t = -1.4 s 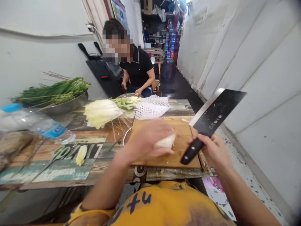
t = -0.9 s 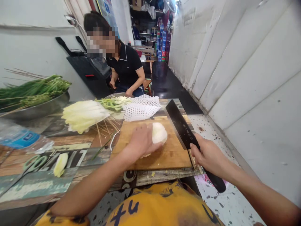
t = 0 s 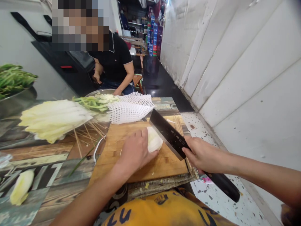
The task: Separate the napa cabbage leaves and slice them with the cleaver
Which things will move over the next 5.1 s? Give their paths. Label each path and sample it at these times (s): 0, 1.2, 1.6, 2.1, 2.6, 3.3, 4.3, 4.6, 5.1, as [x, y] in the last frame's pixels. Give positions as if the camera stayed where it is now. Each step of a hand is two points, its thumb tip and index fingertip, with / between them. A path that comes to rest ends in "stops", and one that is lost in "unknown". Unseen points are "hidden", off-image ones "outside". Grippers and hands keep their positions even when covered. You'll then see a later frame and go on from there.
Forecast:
black cleaver: [179, 143] [163, 134] [161, 139] [165, 148] [178, 120] [158, 121] stops
napa cabbage head: [147, 142] [146, 144] [146, 144] [146, 142] [131, 131] [124, 133] [130, 132] [129, 133] [120, 144]
round cabbage stem end: hidden hidden [162, 134] [162, 134] [162, 134] [161, 159] [218, 169] hidden hidden
left hand: [158, 148]/[147, 134] [156, 147]/[149, 129] [155, 149]/[148, 129] [156, 151]/[147, 133] [142, 144]/[142, 119] [163, 167]/[170, 153] [135, 135]/[128, 118] [134, 137]/[124, 117] [117, 148]/[101, 132]
right hand: [183, 149]/[183, 151] [169, 142]/[166, 145] [166, 149]/[162, 143] [171, 158]/[166, 151] [181, 129]/[181, 124] [157, 128]/[159, 123] [215, 153]/[216, 151] [196, 125]/[196, 119] [128, 148]/[125, 137]

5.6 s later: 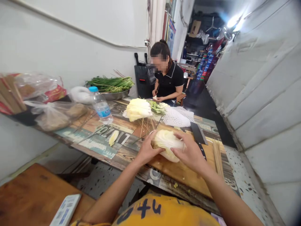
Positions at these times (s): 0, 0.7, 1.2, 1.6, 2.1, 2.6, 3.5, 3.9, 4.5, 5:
napa cabbage head: [168, 144] [186, 139] [185, 139] [194, 141] [204, 142] [187, 142] [175, 143] [175, 137] [187, 143] [193, 148]
large outer cabbage leaves: hidden hidden [181, 133] [169, 140] [164, 159] stops
cabbage leaf: hidden hidden hidden hidden hidden hidden [200, 144] [194, 144] hidden hidden
left hand: [163, 148]/[158, 130] [186, 127]/[183, 123] [178, 121]/[175, 116] [171, 132]/[173, 127] [184, 144]/[185, 125] [185, 131]/[189, 132] [167, 130]/[181, 136] [175, 132]/[170, 122] [190, 143]/[181, 126] [192, 145]/[189, 129]
right hand: [175, 146]/[175, 134] [188, 150]/[189, 135] [187, 142]/[193, 132] [195, 139]/[203, 132] [209, 138]/[210, 133] [194, 139]/[195, 131] [197, 139]/[199, 136] [190, 136]/[191, 129] [189, 148]/[191, 135] [198, 149]/[193, 139]

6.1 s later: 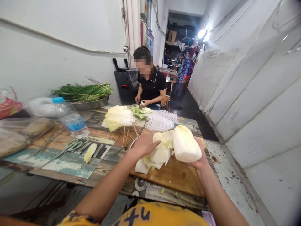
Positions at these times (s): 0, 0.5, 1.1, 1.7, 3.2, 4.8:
napa cabbage head: [186, 144] [165, 141] [157, 142] [158, 138] [165, 141] [151, 144]
cabbage leaf: [160, 148] [167, 166] stops
cabbage leaf: hidden hidden [183, 132] [175, 142] hidden hidden
left hand: [161, 140]/[158, 133] [167, 138]/[167, 133] [154, 137]/[160, 135] [154, 133]/[160, 130] [162, 137]/[161, 129] [146, 136]/[159, 138]
right hand: [192, 135]/[180, 137] [169, 138]/[169, 128] [180, 132]/[176, 130] [168, 145]/[163, 134] [167, 144]/[164, 135] unknown

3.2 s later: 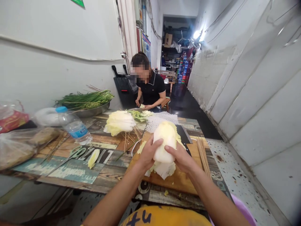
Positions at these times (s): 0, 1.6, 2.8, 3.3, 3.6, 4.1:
napa cabbage head: [165, 142] [152, 146] [139, 137] [172, 147] [183, 140] [172, 145]
cabbage leaf: hidden hidden hidden [154, 134] [165, 136] [158, 136]
left hand: [161, 138]/[161, 131] [146, 138]/[159, 140] [134, 131]/[145, 129] [160, 135]/[158, 130] [164, 134]/[157, 126] [174, 148]/[173, 138]

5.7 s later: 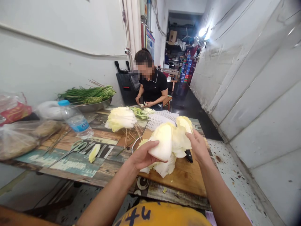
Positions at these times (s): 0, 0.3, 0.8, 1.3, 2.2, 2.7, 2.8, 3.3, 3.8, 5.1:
napa cabbage head: [161, 142] [153, 135] [174, 139] [179, 136] [163, 134] [158, 130] [151, 127] [164, 133] [184, 135] [192, 130]
cabbage leaf: [182, 133] [175, 141] [191, 144] hidden hidden hidden hidden hidden hidden hidden
cabbage leaf: hidden hidden [163, 136] [153, 134] [153, 134] hidden hidden hidden hidden hidden
cabbage leaf: hidden hidden hidden hidden [182, 133] [185, 130] [190, 127] [192, 140] hidden hidden
cabbage leaf: hidden hidden hidden hidden hidden hidden hidden hidden [164, 132] [171, 137]
left hand: [159, 141]/[165, 138] [148, 130]/[155, 129] [169, 135]/[169, 133] [177, 148]/[173, 134] [163, 136]/[167, 131] [164, 135]/[162, 125] [157, 130]/[153, 121] [167, 141]/[167, 134] [161, 130]/[158, 122] [157, 134]/[158, 131]
right hand: [187, 132]/[183, 127] [178, 132]/[178, 128] [174, 146]/[174, 135] [180, 143]/[178, 135] [174, 136]/[170, 129] [176, 128]/[177, 122] [184, 124]/[184, 120] [165, 145]/[165, 131] [189, 136]/[185, 129] [192, 134]/[193, 132]

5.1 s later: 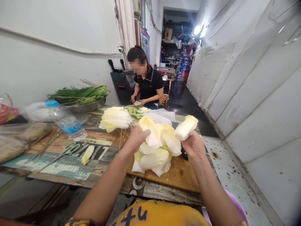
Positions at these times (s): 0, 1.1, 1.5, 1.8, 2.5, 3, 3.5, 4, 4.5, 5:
napa cabbage head: [186, 127] [159, 128] [141, 121] [152, 124] [174, 128] [173, 125] [174, 131] [182, 128] [173, 133] [110, 135]
cabbage leaf: [150, 131] [151, 138] [152, 140] hidden hidden hidden hidden hidden hidden hidden
cabbage leaf: hidden [180, 126] [178, 123] [173, 145] hidden hidden hidden hidden hidden hidden
cabbage leaf: hidden hidden hidden hidden [155, 133] [149, 131] hidden hidden hidden hidden
cabbage leaf: hidden hidden hidden hidden hidden hidden [155, 128] [153, 131] [158, 130] [148, 139]
left hand: [151, 132]/[153, 130] [160, 134]/[160, 126] [138, 121]/[140, 118] [152, 127]/[152, 120] [156, 127]/[152, 120] [170, 138]/[167, 129] [163, 137]/[164, 134] [159, 131]/[159, 134] [158, 128]/[153, 121] [115, 138]/[111, 133]
right hand: [186, 132]/[187, 130] [177, 130]/[176, 128] [176, 124]/[176, 123] [161, 130]/[161, 124] [180, 129]/[171, 129] [169, 133]/[170, 127] [172, 138]/[173, 129] [183, 129]/[182, 124] [175, 133]/[173, 130] [148, 184]/[145, 168]

